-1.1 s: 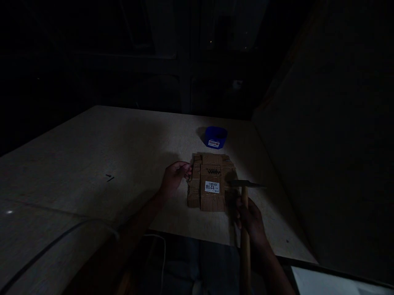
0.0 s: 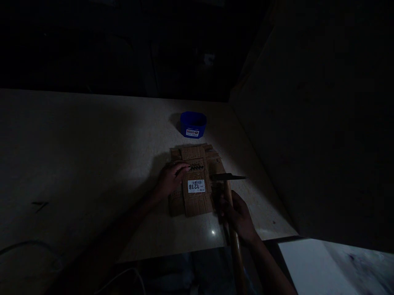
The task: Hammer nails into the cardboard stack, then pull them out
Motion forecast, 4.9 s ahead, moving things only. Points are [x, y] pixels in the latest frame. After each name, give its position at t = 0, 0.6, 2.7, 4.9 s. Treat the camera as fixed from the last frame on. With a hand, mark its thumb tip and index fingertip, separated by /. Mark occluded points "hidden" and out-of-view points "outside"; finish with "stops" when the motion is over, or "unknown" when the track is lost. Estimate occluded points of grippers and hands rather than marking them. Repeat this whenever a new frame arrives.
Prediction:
wooden-handled hammer: [231, 210] [229, 212] [214, 190] [226, 207]
right hand: [222, 198]/[221, 200] [221, 200]/[220, 199] [199, 180]/[197, 183] [223, 187]/[221, 203]

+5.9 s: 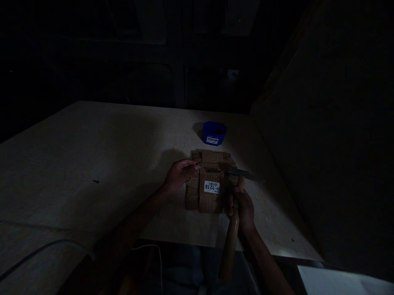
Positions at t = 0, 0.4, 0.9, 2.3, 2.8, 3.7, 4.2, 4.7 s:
wooden-handled hammer: [236, 209] [232, 208] [233, 208] [238, 198] [229, 187] [222, 190] [223, 184] [221, 194]
left hand: [199, 167]/[197, 166] [204, 169]/[205, 170] [203, 169]/[206, 170] [204, 172]/[206, 173] [204, 172]/[206, 172] [202, 172]/[202, 177] [203, 171]/[205, 171] [205, 171]/[205, 171]
right hand: [236, 187]/[230, 202] [232, 187]/[229, 196] [231, 186]/[229, 195] [236, 187]/[226, 192] [223, 185]/[218, 183] [215, 185]/[210, 179] [218, 173]/[219, 179] [220, 178]/[222, 186]

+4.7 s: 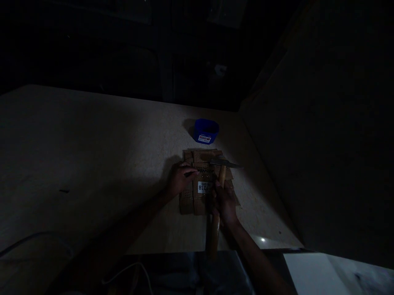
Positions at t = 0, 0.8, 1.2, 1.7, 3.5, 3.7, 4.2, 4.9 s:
wooden-handled hammer: [217, 197] [222, 201] [222, 201] [222, 202] [228, 207] [226, 206] [225, 203] [225, 202]
small dark nail: [64, 191] [64, 191] [64, 191] [64, 191] [158, 166] [190, 166] [198, 170] [199, 169]
left hand: [198, 172]/[198, 172] [202, 173]/[203, 170] [202, 173]/[203, 170] [197, 174]/[197, 166] [157, 165]/[156, 169] [192, 168]/[188, 168] [196, 171]/[199, 170] [196, 173]/[201, 169]
right hand: [216, 181]/[217, 188] [222, 184]/[223, 189] [222, 184]/[223, 187] [223, 184]/[223, 186] [227, 190]/[228, 193] [225, 189]/[225, 191] [224, 186]/[221, 188] [222, 187]/[221, 187]

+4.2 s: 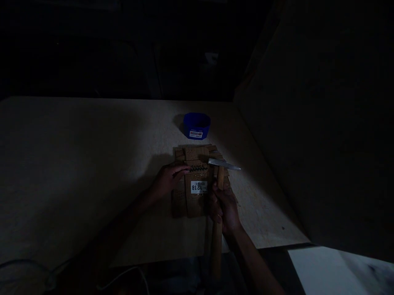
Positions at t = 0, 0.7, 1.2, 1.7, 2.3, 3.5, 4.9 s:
wooden-handled hammer: [219, 203] [219, 203] [219, 202] [218, 201] [214, 193] hidden [221, 211]
small dark nail: [190, 169] [190, 168] [189, 168] [186, 169] [181, 171] hidden hidden
left hand: [187, 171]/[191, 169] [187, 172]/[193, 168] [188, 172]/[191, 167] [188, 173]/[187, 167] [185, 173]/[177, 177] [193, 174]/[192, 166] [192, 171]/[191, 165]
right hand: [216, 186]/[215, 187] [214, 186]/[214, 185] [214, 185]/[214, 186] [214, 185]/[214, 190] [206, 190]/[201, 186] unknown

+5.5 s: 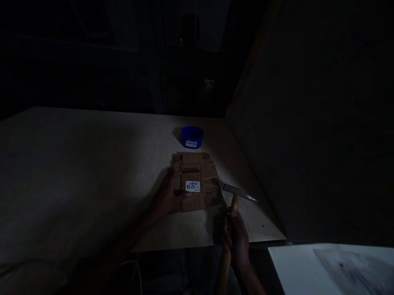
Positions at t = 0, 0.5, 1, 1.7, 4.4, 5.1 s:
wooden-handled hammer: [230, 228] [246, 239] [250, 229] [206, 188] stops
cardboard stack with white label: [194, 181] [222, 182] [238, 186] stops
left hand: [187, 192]/[175, 169] [213, 191]/[204, 167] [211, 185]/[205, 169] [176, 173]/[176, 171] unknown
right hand: [233, 212]/[226, 222] [245, 233]/[238, 228] [248, 234]/[242, 220] [202, 188]/[204, 172] unknown

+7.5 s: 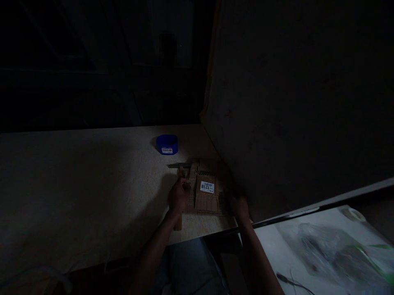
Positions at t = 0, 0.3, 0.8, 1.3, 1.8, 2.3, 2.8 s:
cardboard stack with white label: [208, 186] [203, 189] [131, 201] [54, 242] [36, 251] [45, 248] [45, 248]
left hand: [189, 184]/[189, 181] [181, 190]/[179, 183] [89, 222]/[90, 210] unknown
right hand: [227, 189]/[226, 188] [223, 192]/[227, 192] [148, 199]/[156, 194] [79, 227]/[83, 222] [59, 220]/[64, 220] [19, 244]/[23, 241] [25, 241]/[13, 243]

